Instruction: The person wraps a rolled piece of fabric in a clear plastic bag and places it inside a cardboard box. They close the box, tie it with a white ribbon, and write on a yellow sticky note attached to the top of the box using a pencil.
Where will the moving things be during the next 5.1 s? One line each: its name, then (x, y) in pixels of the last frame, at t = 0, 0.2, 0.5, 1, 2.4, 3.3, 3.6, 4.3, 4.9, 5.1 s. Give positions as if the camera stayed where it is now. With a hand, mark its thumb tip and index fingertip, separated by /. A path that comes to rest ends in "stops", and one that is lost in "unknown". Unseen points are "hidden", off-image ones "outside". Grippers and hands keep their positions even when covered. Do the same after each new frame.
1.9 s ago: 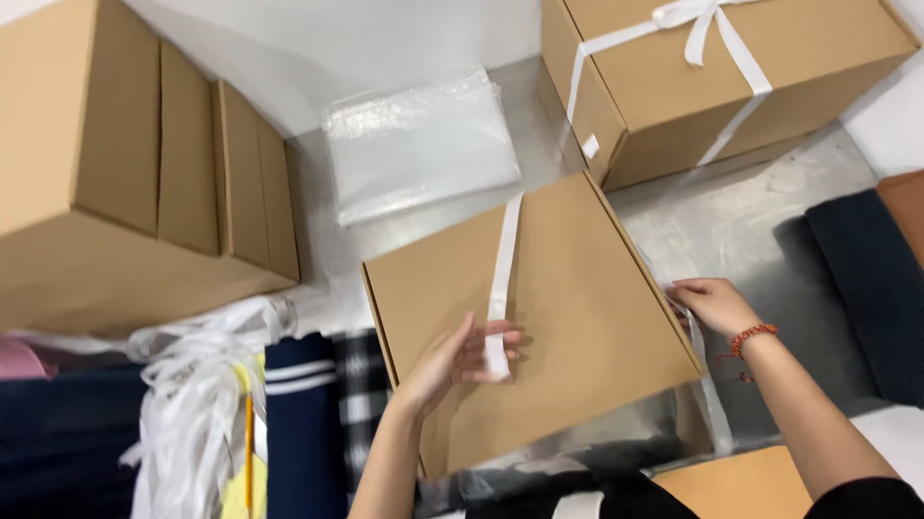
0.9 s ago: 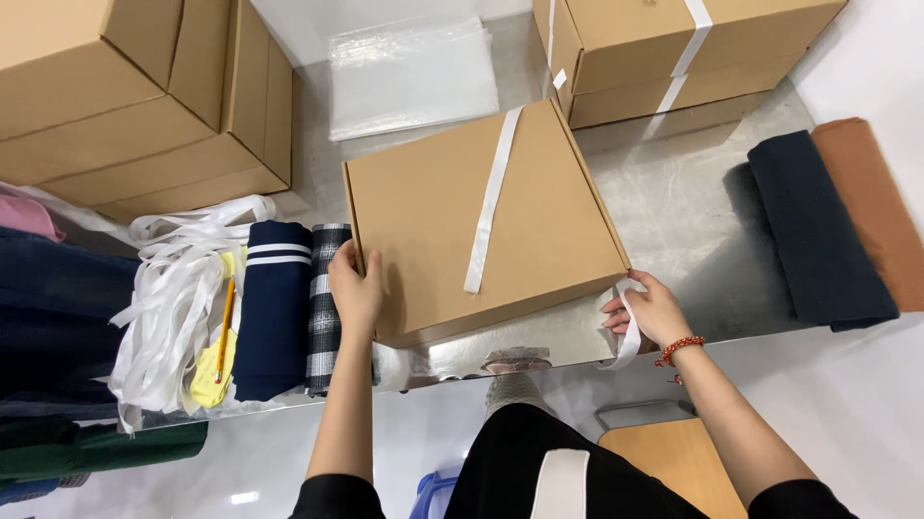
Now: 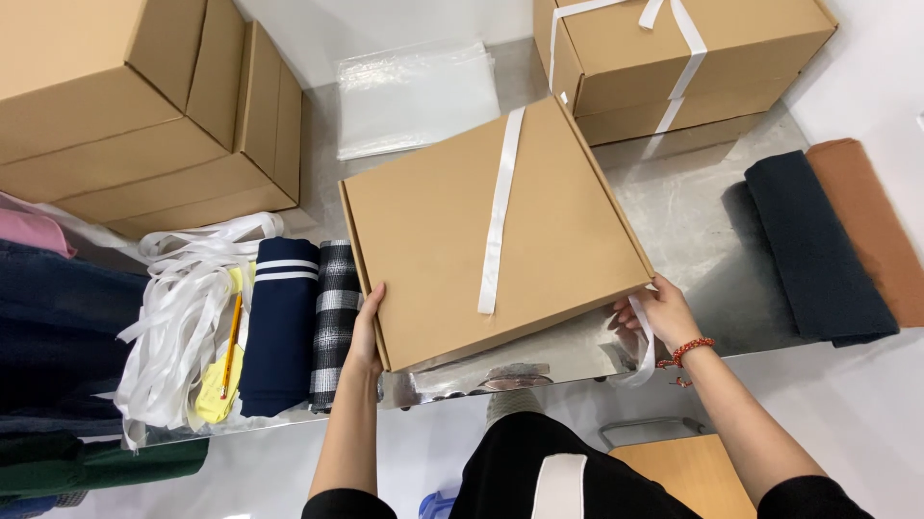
flat brown cardboard box: (491, 231) (500, 215) (508, 191) (493, 224) (507, 239) stops
white ribbon: (501, 199) (500, 186) (513, 161) (510, 193) (520, 211) (438, 217) (435, 221) (521, 236) (506, 247) (501, 247)
left hand: (379, 289)/(378, 294) (374, 286)/(378, 287) (381, 272)/(389, 273) (396, 278)/(399, 285) (526, 160)/(509, 152) (431, 135)/(437, 146) (435, 146)/(439, 155) (469, 210)/(467, 216) (495, 283)/(488, 287) (491, 289)/(485, 289)
right hand: (639, 286)/(632, 275) (616, 294)/(618, 274) (576, 321)/(573, 300) (580, 330)/(561, 321) (562, 249)/(561, 246) (471, 325)/(476, 330) (431, 340)/(439, 347) (523, 187)/(518, 176) (516, 194)/(516, 183) (505, 180)/(500, 170)

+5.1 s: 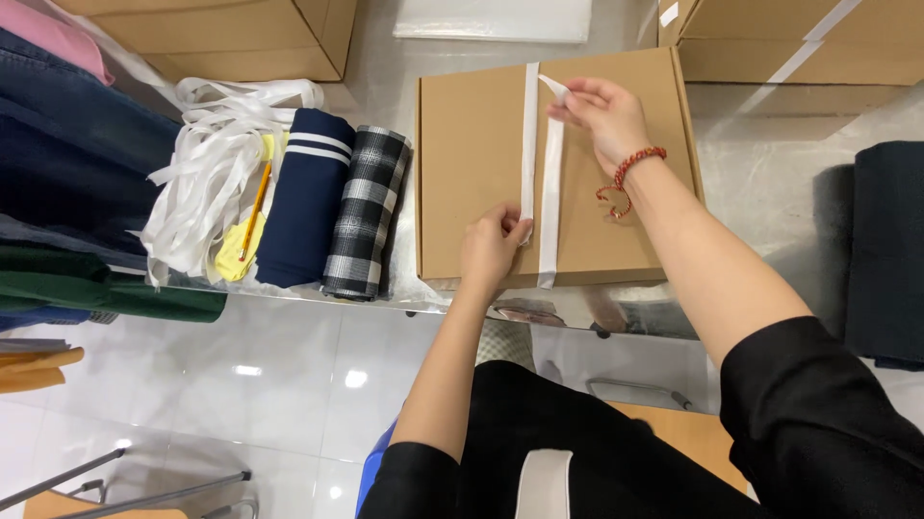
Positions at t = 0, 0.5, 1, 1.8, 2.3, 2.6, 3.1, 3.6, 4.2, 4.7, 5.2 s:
white ribbon: (547, 180) (532, 187) (527, 177) (532, 175) (532, 183) (535, 175) (537, 167) (548, 162) (554, 175) (558, 172) (549, 167)
left hand: (526, 225)/(519, 224) (534, 244)/(528, 242) (540, 180)/(510, 188) (549, 173)/(510, 156) (547, 177)/(522, 157) (549, 176)/(527, 158) (543, 176)/(530, 169) (547, 148)/(540, 154) (556, 162)/(554, 169) (556, 160)/(557, 170) (537, 145)/(518, 159)
right hand: (571, 99)/(566, 85) (524, 101)/(519, 88) (514, 125)/(509, 116) (514, 143)/(533, 141) (544, 140)/(535, 138) (543, 144)/(530, 136) (548, 158)/(543, 154) (581, 157)/(579, 158) (619, 187)/(625, 194) (567, 164)/(566, 164) (562, 161)/(549, 138)

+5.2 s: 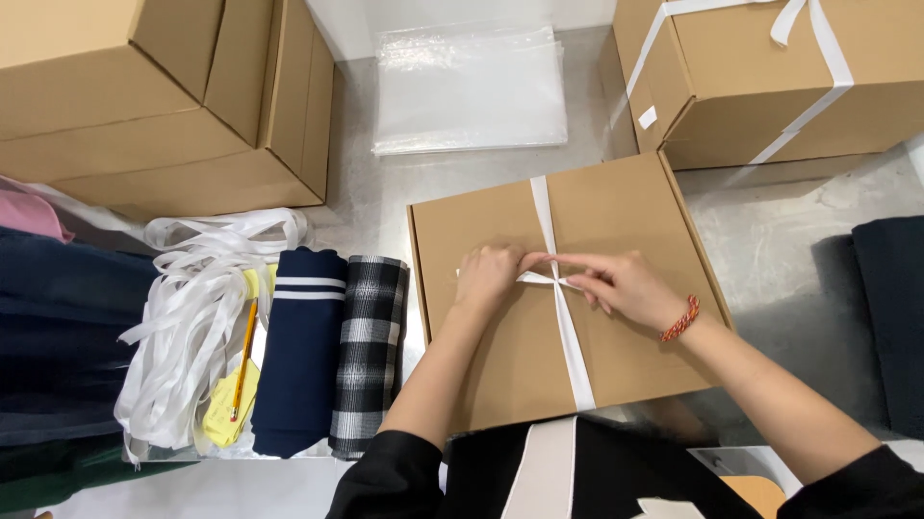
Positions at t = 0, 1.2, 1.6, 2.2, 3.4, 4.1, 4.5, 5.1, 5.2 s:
left hand: (541, 258)/(520, 267) (541, 292)/(529, 290) (543, 292)/(525, 293) (549, 276)/(550, 281) (550, 286)/(558, 283) (554, 293)/(558, 278) (554, 295)/(555, 284) (569, 306)/(565, 290) (566, 301)/(564, 287)
right hand: (572, 280)/(555, 256) (598, 307)/(607, 306) (582, 297)/(591, 315) (575, 300)/(571, 309) (568, 299)/(562, 298) (571, 303)/(563, 297) (569, 301)/(563, 291) stops

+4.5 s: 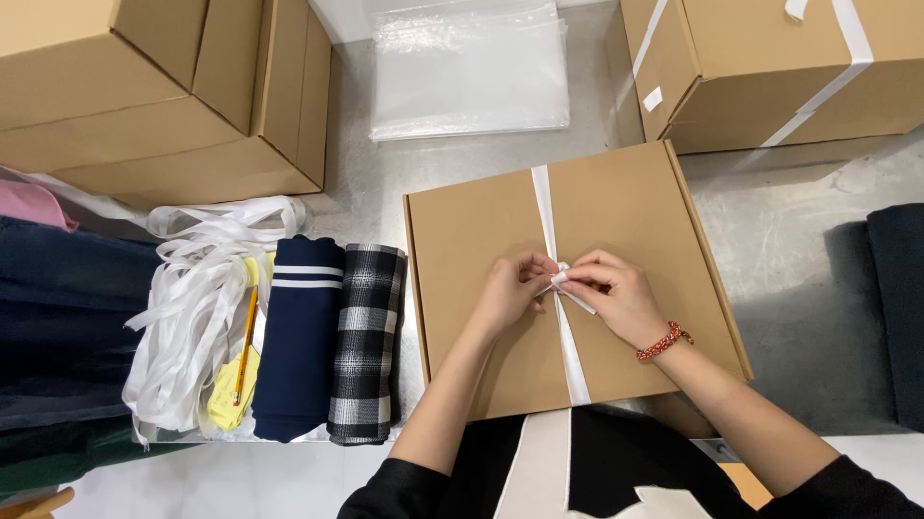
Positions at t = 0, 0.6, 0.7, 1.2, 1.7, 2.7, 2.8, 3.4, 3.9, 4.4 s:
white ribbon: (559, 277) (554, 277) (554, 276) (555, 276) (556, 277) (557, 283) (560, 283) (561, 296) stops
left hand: (550, 283)/(551, 271) (566, 293)/(562, 277) (563, 288)/(561, 274) (559, 292)/(556, 272) (569, 287)/(561, 275) (566, 284)/(561, 269) (565, 285)/(558, 265) (563, 299)/(567, 300) (564, 305)/(560, 292) (555, 297)/(550, 294)
right hand: (565, 289)/(559, 279) (564, 286)/(554, 277) (564, 286)/(554, 276) (567, 287)/(556, 275) (566, 287)/(559, 275) (570, 295)/(571, 268) (571, 296)/(571, 267) (575, 298)/(563, 276) (575, 289)/(567, 260) (567, 294)/(560, 274)

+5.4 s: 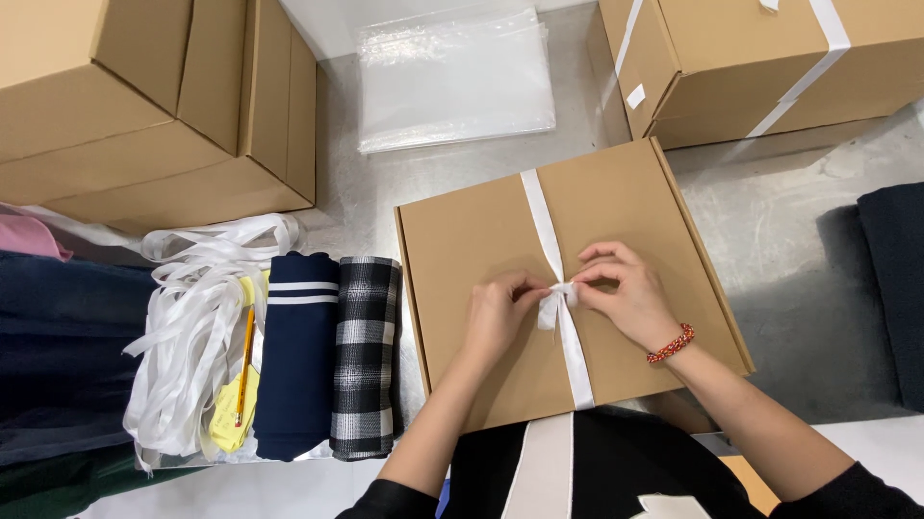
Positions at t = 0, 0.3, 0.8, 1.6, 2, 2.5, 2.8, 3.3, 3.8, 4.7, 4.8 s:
left hand: (542, 298)/(543, 293) (523, 301)/(519, 294) (559, 298)/(549, 283) (559, 286)/(558, 280) (559, 285)/(558, 281) (564, 283)/(559, 280) (567, 288)/(562, 282) (564, 286)/(563, 280) (566, 286)/(564, 280) (544, 307)/(546, 282) (543, 303)/(543, 284)
right hand: (577, 292)/(573, 282) (584, 289)/(580, 278) (583, 293)/(578, 286) (575, 289)/(565, 274) (575, 283)/(567, 279) (579, 293)/(582, 290) (583, 295)/(585, 291) (594, 308)/(592, 298) (588, 305)/(588, 301) (569, 288)/(571, 262) (566, 289)/(569, 267)

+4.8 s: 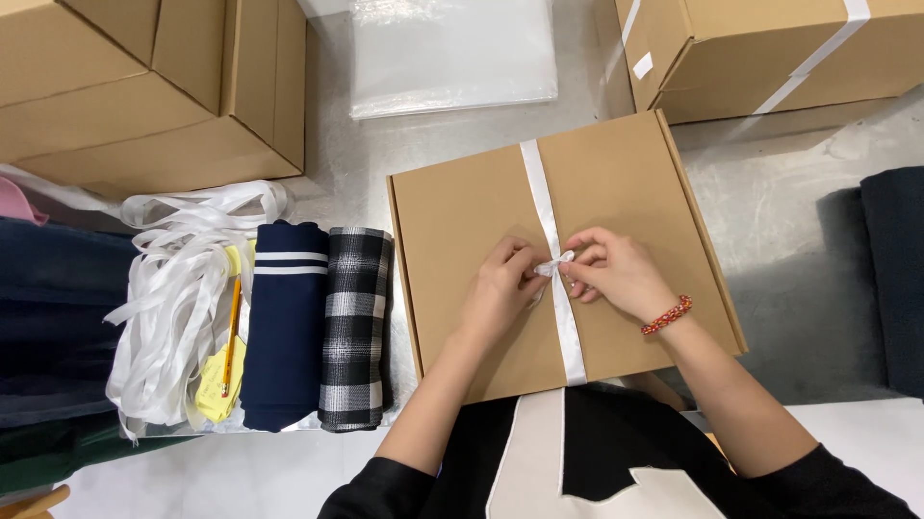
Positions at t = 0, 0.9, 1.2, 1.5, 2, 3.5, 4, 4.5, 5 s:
left hand: (542, 283)/(543, 264) (544, 277)/(534, 255) (547, 278)/(536, 276) (554, 282)/(555, 285) (564, 278)/(544, 257) (512, 247)/(512, 268) (497, 276)/(492, 273) (425, 313)/(419, 309) (241, 352)/(238, 347)
right hand: (566, 270)/(569, 247) (564, 260)/(559, 258) (562, 258)/(559, 256) (561, 259)/(559, 253) (575, 246)/(576, 241) (585, 257)/(586, 254) (586, 263)/(584, 266) (475, 311)/(470, 306) (434, 368)/(435, 363)

